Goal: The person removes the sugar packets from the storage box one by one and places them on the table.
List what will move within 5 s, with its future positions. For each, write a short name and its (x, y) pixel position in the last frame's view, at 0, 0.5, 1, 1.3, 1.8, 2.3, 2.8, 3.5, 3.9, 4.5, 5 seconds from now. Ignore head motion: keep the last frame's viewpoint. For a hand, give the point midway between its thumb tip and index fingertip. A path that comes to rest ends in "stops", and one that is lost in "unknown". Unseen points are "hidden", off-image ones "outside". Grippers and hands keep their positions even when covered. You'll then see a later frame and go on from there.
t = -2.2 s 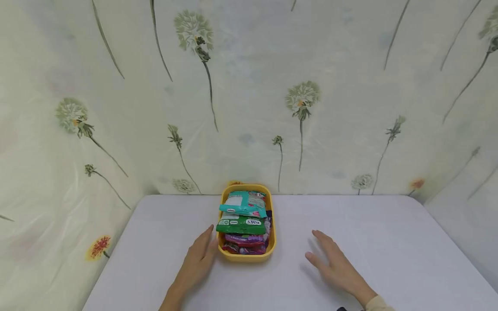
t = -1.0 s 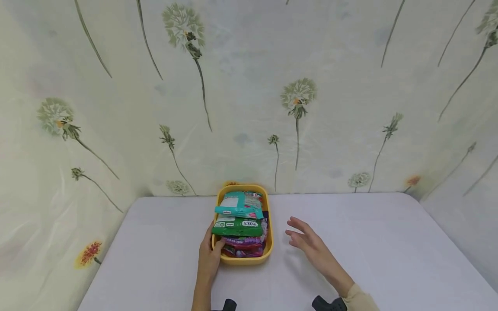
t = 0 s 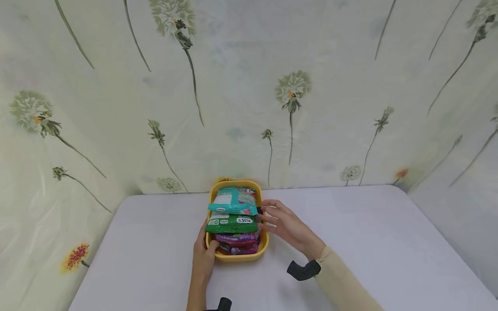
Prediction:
teal candy packet: (234, 201) (234, 203) (231, 202) (231, 202) (231, 202) (231, 201) (232, 201) (234, 203) (237, 203) (241, 207) (251, 207)
right hand: (273, 204) (268, 203) (263, 194) (258, 193) (255, 190) (253, 191) (253, 193) (257, 191) (261, 191) (269, 194) (278, 197)

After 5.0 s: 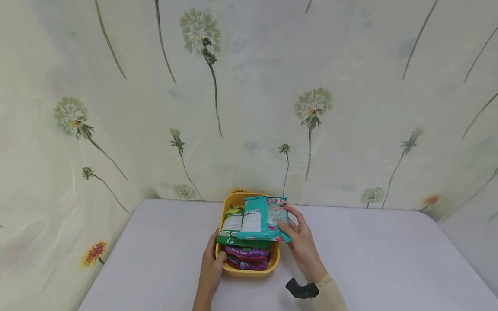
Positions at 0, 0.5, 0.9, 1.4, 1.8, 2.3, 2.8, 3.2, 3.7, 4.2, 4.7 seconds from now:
teal candy packet: (264, 219) (267, 221) (275, 220) (280, 219) (286, 218) (292, 216) (299, 216) (301, 217) (303, 217) (301, 222) (301, 225)
right hand: (291, 211) (295, 214) (302, 212) (307, 211) (313, 210) (319, 209) (326, 209) (327, 209) (329, 210) (326, 213) (327, 216)

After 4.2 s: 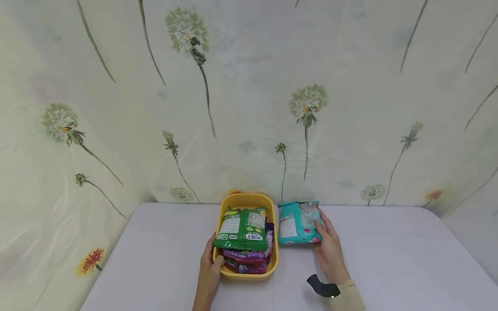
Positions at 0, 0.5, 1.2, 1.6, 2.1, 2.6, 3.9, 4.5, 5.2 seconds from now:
right hand: (326, 212) (327, 216) (325, 221) (324, 221) (326, 219) (314, 212) (277, 220) (267, 227) (273, 223)

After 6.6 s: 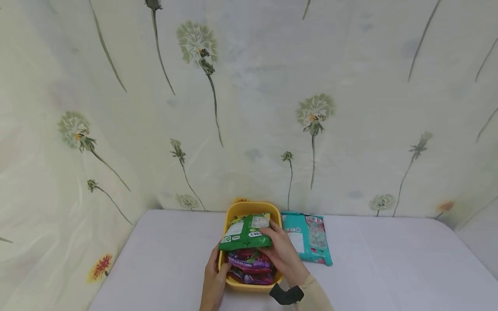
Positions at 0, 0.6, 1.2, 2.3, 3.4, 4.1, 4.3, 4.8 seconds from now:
green candy packet: (247, 232) (247, 233) (249, 234) (264, 241) (283, 234) (290, 231) (292, 230) (299, 230)
right hand: (272, 219) (273, 221) (274, 220) (289, 226) (310, 222) (317, 219) (320, 217) (327, 217)

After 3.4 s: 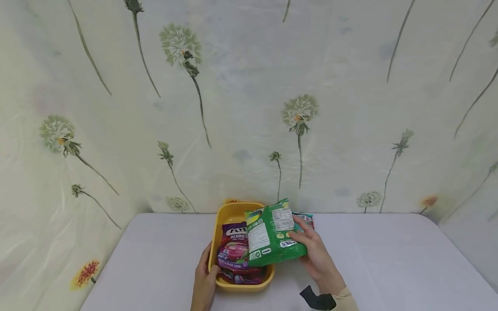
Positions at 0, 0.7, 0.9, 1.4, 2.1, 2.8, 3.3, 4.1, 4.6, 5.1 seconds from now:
green candy packet: (273, 233) (280, 230) (282, 230) (289, 229) (294, 228) (304, 226) (307, 227) (314, 229) (321, 232) (326, 232)
right hand: (298, 220) (306, 217) (308, 216) (315, 216) (319, 215) (330, 214) (331, 215) (337, 217) (346, 219) (351, 219)

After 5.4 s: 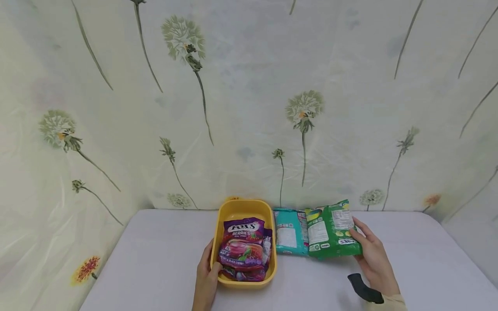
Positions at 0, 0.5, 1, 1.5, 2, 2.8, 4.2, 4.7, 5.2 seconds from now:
green candy packet: (331, 231) (333, 230) (337, 232) (342, 232) (341, 234) stops
right hand: (357, 218) (360, 219) (364, 221) (368, 222) (371, 227) (371, 233) (376, 225) (366, 220) (347, 218)

